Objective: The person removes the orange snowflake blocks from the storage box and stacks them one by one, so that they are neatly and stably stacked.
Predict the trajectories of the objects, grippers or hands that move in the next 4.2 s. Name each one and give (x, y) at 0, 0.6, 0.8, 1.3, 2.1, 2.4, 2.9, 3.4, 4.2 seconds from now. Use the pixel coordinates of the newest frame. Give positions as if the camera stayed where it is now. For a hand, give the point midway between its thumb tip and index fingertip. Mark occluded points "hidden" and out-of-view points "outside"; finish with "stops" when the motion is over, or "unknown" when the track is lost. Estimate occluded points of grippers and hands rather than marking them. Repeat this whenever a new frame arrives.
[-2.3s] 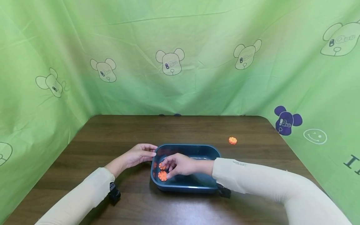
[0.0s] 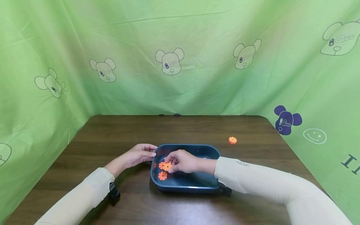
orange snowflake block: (168, 167) (175, 158) (179, 154) (191, 144) (219, 129) (226, 129) (234, 132) (236, 135) (234, 138)
right hand: (176, 168) (184, 158) (187, 155) (200, 144) (228, 130) (235, 129) (243, 132) (245, 136) (243, 138)

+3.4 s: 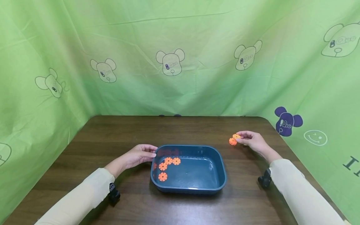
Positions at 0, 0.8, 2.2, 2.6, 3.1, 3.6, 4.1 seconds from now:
right hand: (246, 137) (244, 139) (242, 140) (244, 136) (236, 130) (216, 133) (193, 145)

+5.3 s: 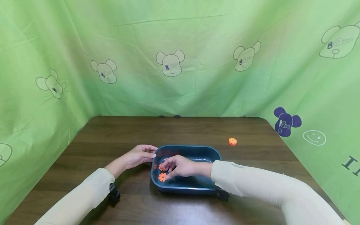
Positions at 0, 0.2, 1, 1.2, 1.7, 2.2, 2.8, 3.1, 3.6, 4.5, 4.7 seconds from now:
orange snowflake block: (163, 178) (163, 178) (164, 178) (164, 178) (165, 177) (167, 176) (168, 174) (169, 171) (175, 161) (193, 143) (199, 140)
right hand: (173, 173) (172, 175) (171, 178) (172, 179) (173, 178) (174, 177) (176, 174) (177, 169) (182, 158) (202, 143) (208, 140)

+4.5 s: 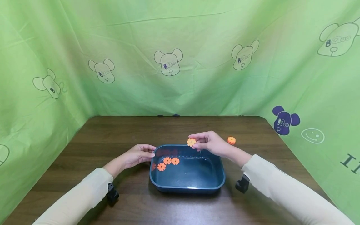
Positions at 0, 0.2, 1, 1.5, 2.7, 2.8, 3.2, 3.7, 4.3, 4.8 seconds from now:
orange snowflake block: (191, 142) (197, 139) (221, 131) (232, 132) (233, 137) stops
right hand: (201, 142) (207, 139) (230, 132) (242, 133) (242, 137) stops

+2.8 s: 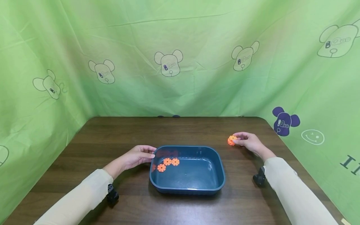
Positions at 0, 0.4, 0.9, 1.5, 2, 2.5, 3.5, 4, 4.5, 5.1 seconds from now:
right hand: (242, 138) (242, 139) (242, 139) (241, 140) (242, 140) (242, 135) (212, 136) (198, 146) (189, 155) (185, 163)

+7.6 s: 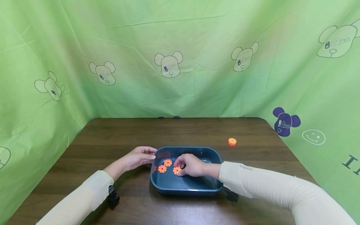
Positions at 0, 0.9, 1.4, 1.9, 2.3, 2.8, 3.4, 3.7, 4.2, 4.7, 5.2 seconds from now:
orange snowflake block: (177, 170) (179, 167) (183, 158) (189, 149) (196, 143) (209, 137) (222, 134) (228, 133) (234, 135) (234, 138) (233, 139)
right hand: (185, 171) (186, 167) (191, 157) (199, 149) (206, 143) (218, 138) (231, 134) (238, 133) (243, 135) (244, 138) (243, 139)

